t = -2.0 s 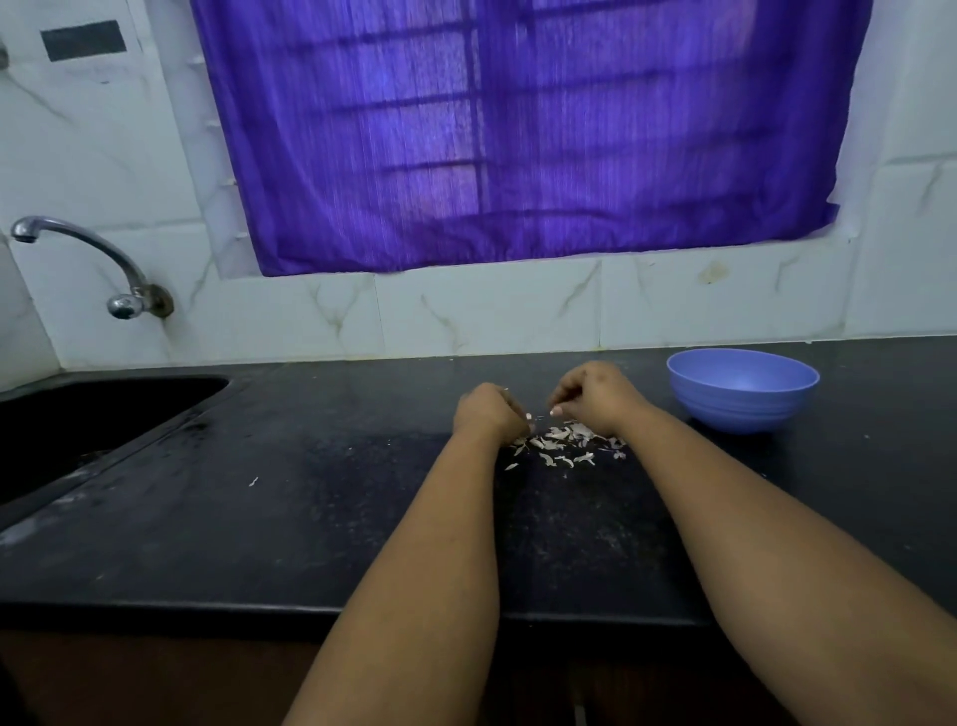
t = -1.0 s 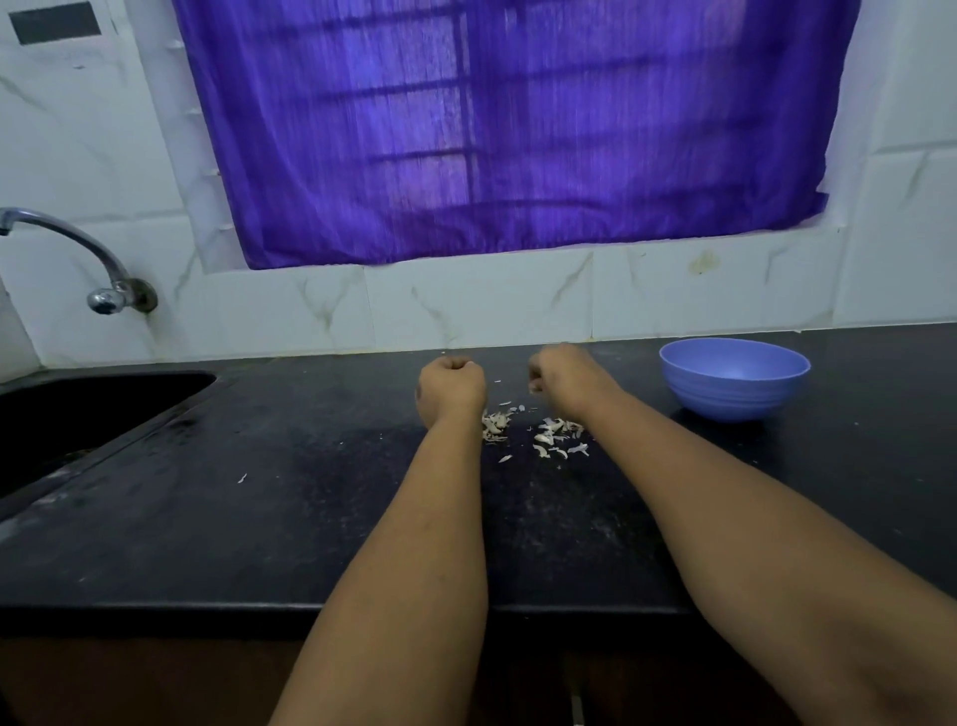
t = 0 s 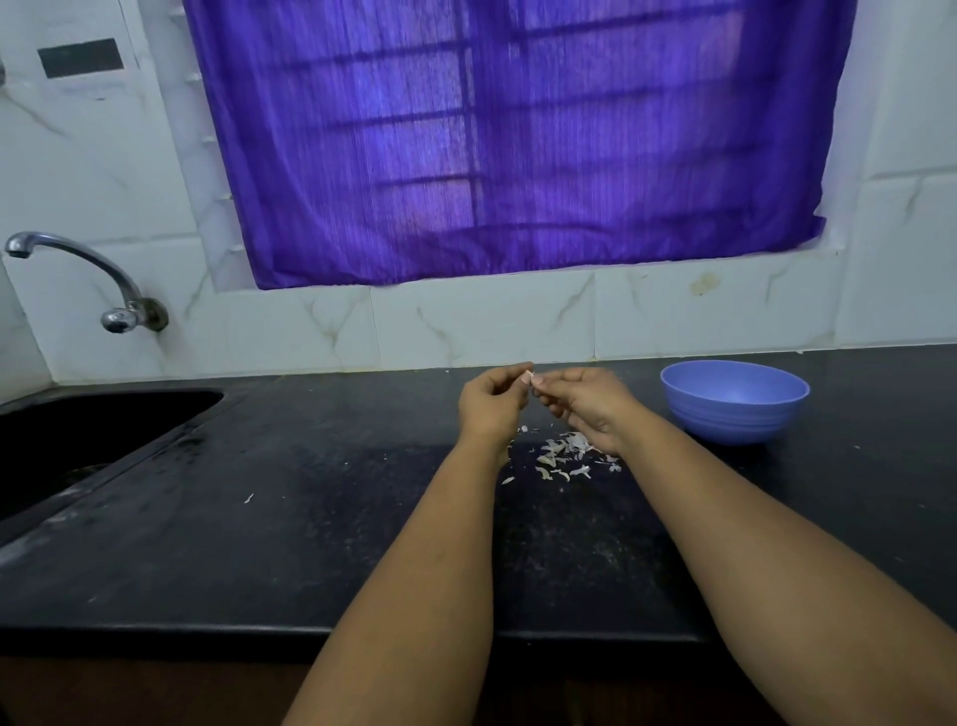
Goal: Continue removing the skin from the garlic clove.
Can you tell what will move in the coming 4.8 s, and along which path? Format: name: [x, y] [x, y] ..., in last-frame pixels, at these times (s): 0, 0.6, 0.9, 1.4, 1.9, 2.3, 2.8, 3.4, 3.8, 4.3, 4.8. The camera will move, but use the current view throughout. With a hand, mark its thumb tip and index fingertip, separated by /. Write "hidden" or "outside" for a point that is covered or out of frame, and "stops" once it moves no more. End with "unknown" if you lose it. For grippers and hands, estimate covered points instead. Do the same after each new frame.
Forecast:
small white garlic clove: [528, 379] [536, 379] [538, 380] [541, 384] [506, 377] [514, 404] [527, 403] [539, 389] [538, 384] [530, 387] [542, 388]
left hand: [529, 380]/[532, 369] [534, 377]/[541, 379] [538, 381]/[545, 381] [541, 388]/[546, 388] [509, 377]/[517, 372] [515, 409]/[530, 407] [471, 367]/[538, 403] [541, 389]/[541, 387] [539, 388]/[542, 382] [526, 383]/[529, 384] [542, 394]/[545, 385]
right hand: [531, 384]/[529, 385] [537, 378]/[535, 370] [538, 382]/[545, 375] [542, 380]/[541, 383] [552, 384]/[550, 388] [589, 430]/[572, 422] [532, 404]/[515, 396] [539, 398]/[543, 390] [537, 390]/[542, 388] [543, 384]/[539, 366] [542, 391]/[547, 382]

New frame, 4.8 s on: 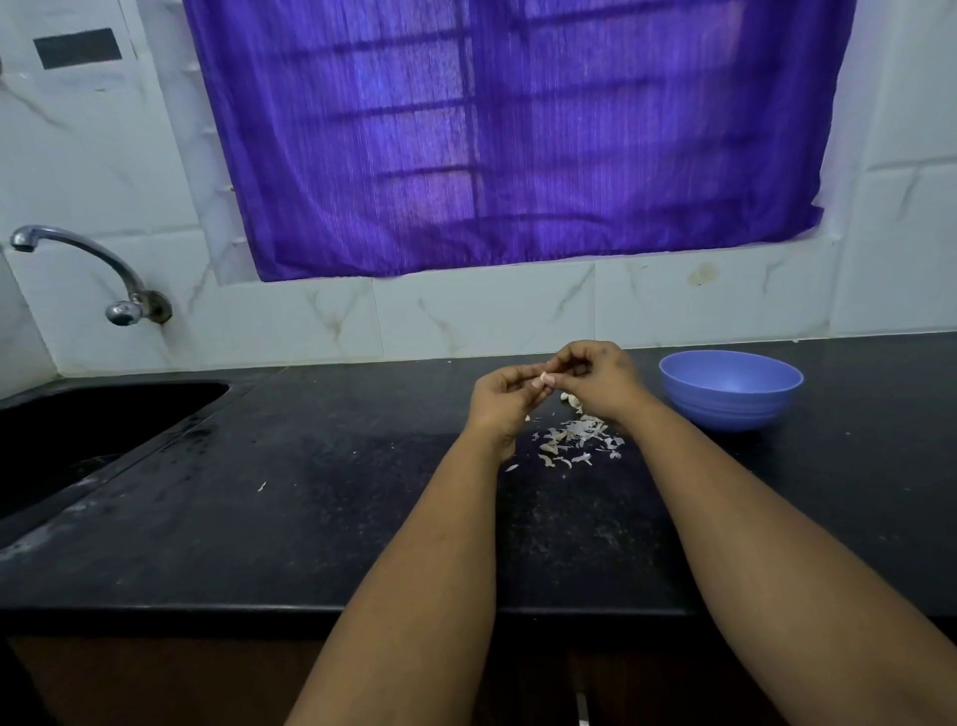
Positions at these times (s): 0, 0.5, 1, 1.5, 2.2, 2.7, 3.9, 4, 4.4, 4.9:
small white garlic clove: [544, 379] [549, 381] [522, 368] [535, 369] [547, 373] [555, 381] [536, 376] [538, 377] [543, 381] [547, 386]
left hand: [544, 385]/[547, 376] [548, 388]/[549, 378] [528, 374]/[529, 364] [545, 383]/[540, 369] [548, 384]/[546, 379] [553, 390]/[555, 383] [546, 386]/[539, 382] [546, 386]/[539, 382] [547, 394]/[542, 386] [550, 394]/[548, 390]
right hand: [544, 381]/[549, 372] [549, 380]/[551, 378] [545, 383]/[549, 384] [571, 389]/[558, 383] [548, 378]/[551, 370] [555, 381]/[557, 379] [571, 390]/[571, 384] [576, 392]/[570, 386] [562, 380]/[567, 378] [542, 392]/[552, 383]

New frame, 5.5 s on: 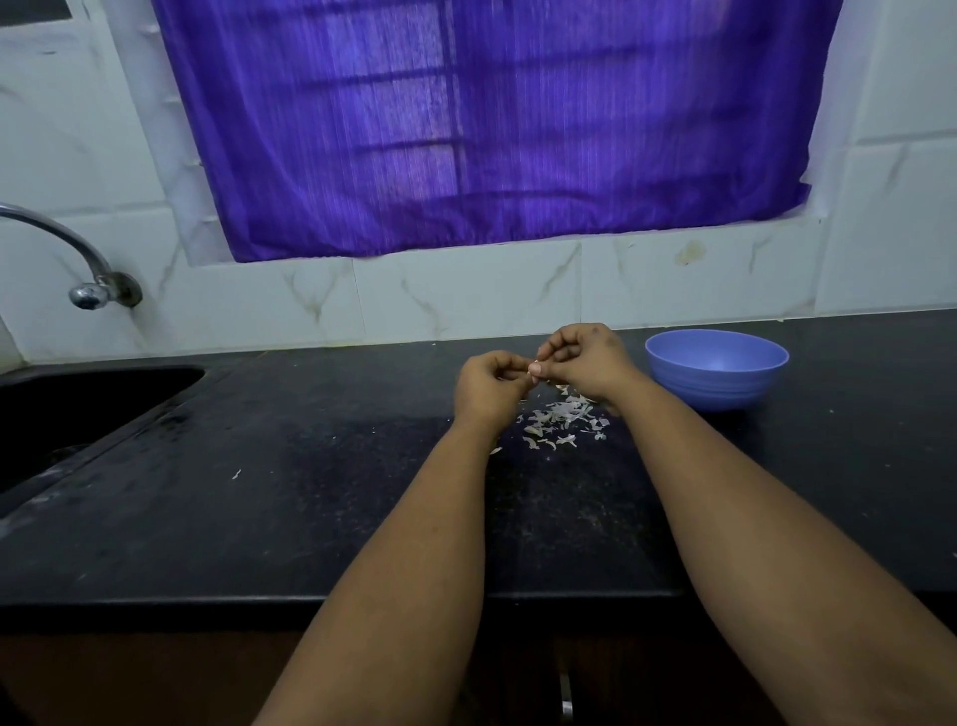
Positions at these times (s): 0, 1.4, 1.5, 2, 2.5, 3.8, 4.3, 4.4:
small white garlic clove: [534, 370] [510, 350] [506, 347] [523, 355] [530, 358] [547, 365] [537, 364] [536, 366]
left hand: [536, 376]/[536, 372] [511, 354]/[514, 350] [511, 353]/[510, 349] [526, 361]/[527, 353] [528, 355]/[532, 366] [533, 388]/[520, 392] [535, 362]/[530, 358] [535, 365]/[538, 365]
right hand: [531, 374]/[541, 364] [536, 362]/[542, 361] [543, 366]/[550, 362] [551, 369]/[548, 362] [531, 349]/[532, 348] [549, 358]/[547, 357] [543, 357]/[541, 357] [539, 359]/[537, 359]

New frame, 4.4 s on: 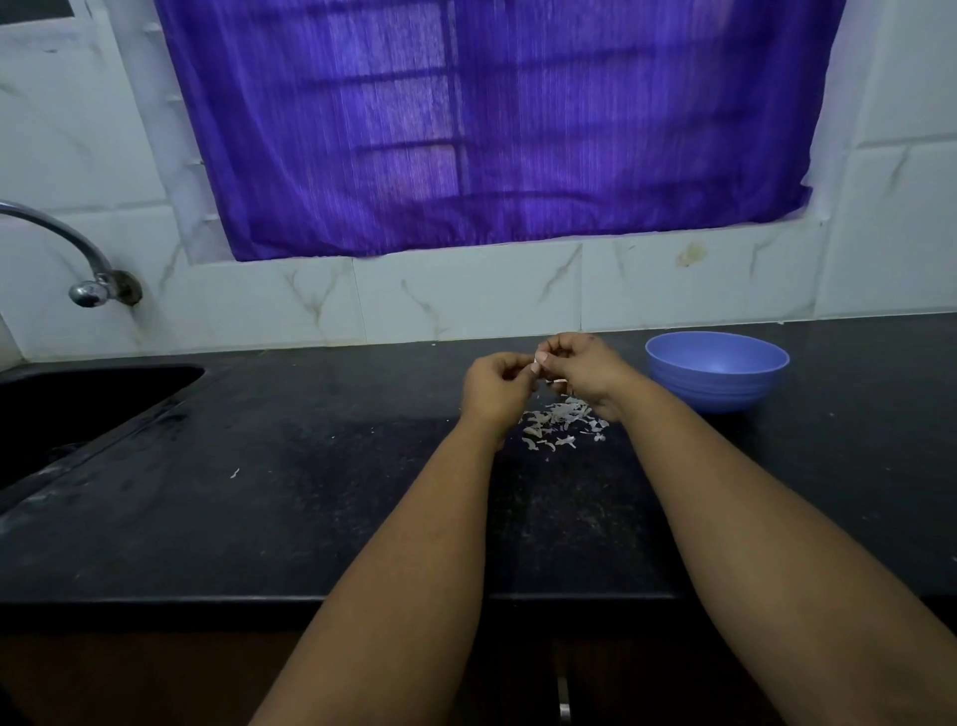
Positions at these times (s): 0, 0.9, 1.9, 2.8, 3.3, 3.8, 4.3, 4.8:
left hand: [534, 366]/[537, 366] [531, 362]/[531, 359] [531, 362]/[531, 359] [530, 362]/[531, 356] [527, 358]/[527, 345] [530, 360]/[521, 361] [519, 362]/[529, 360] [529, 361]/[534, 359]
right hand: [538, 360]/[537, 360] [539, 364]/[549, 336] [529, 356]/[534, 359] [532, 351]/[529, 363] [534, 348]/[530, 356] [542, 356]/[554, 349] [557, 356]/[553, 350] [535, 356]/[528, 348]

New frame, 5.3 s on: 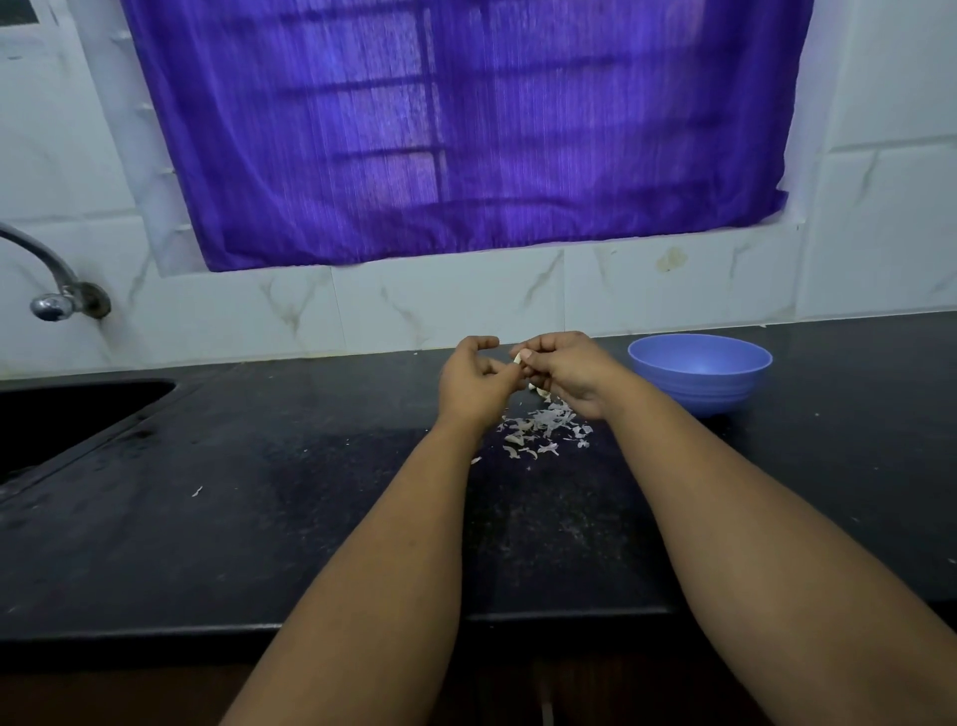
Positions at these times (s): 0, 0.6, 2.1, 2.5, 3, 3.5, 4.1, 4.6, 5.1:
left hand: [514, 368]/[496, 346] [513, 365]/[509, 348] [494, 370]/[507, 382] [513, 393]/[507, 397] [516, 363]/[511, 364] [506, 367]/[510, 377] [494, 358]/[503, 363] [500, 362]/[502, 364] [504, 353]/[507, 348]

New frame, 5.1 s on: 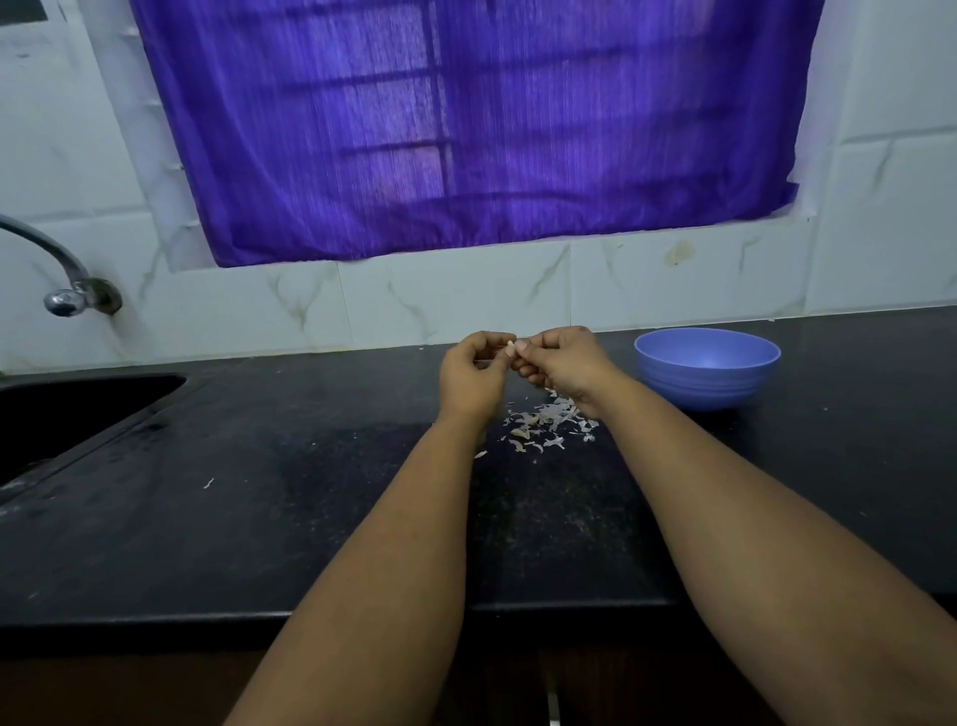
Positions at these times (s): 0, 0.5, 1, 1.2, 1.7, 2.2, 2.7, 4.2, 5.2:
left hand: [509, 347]/[513, 342] [511, 350]/[514, 344] [515, 355]/[517, 346] [516, 357]/[519, 347] [518, 357]/[521, 348] [517, 362]/[519, 351] [508, 360]/[507, 346] [510, 352]/[508, 337] [504, 369]/[510, 361]
right hand: [517, 345]/[514, 358] [515, 350]/[516, 364] [523, 351]/[522, 363] [524, 354]/[519, 366] [522, 353]/[517, 363] [521, 354]/[525, 363] [518, 347]/[513, 361] [522, 342]/[517, 357] [528, 388]/[540, 384]

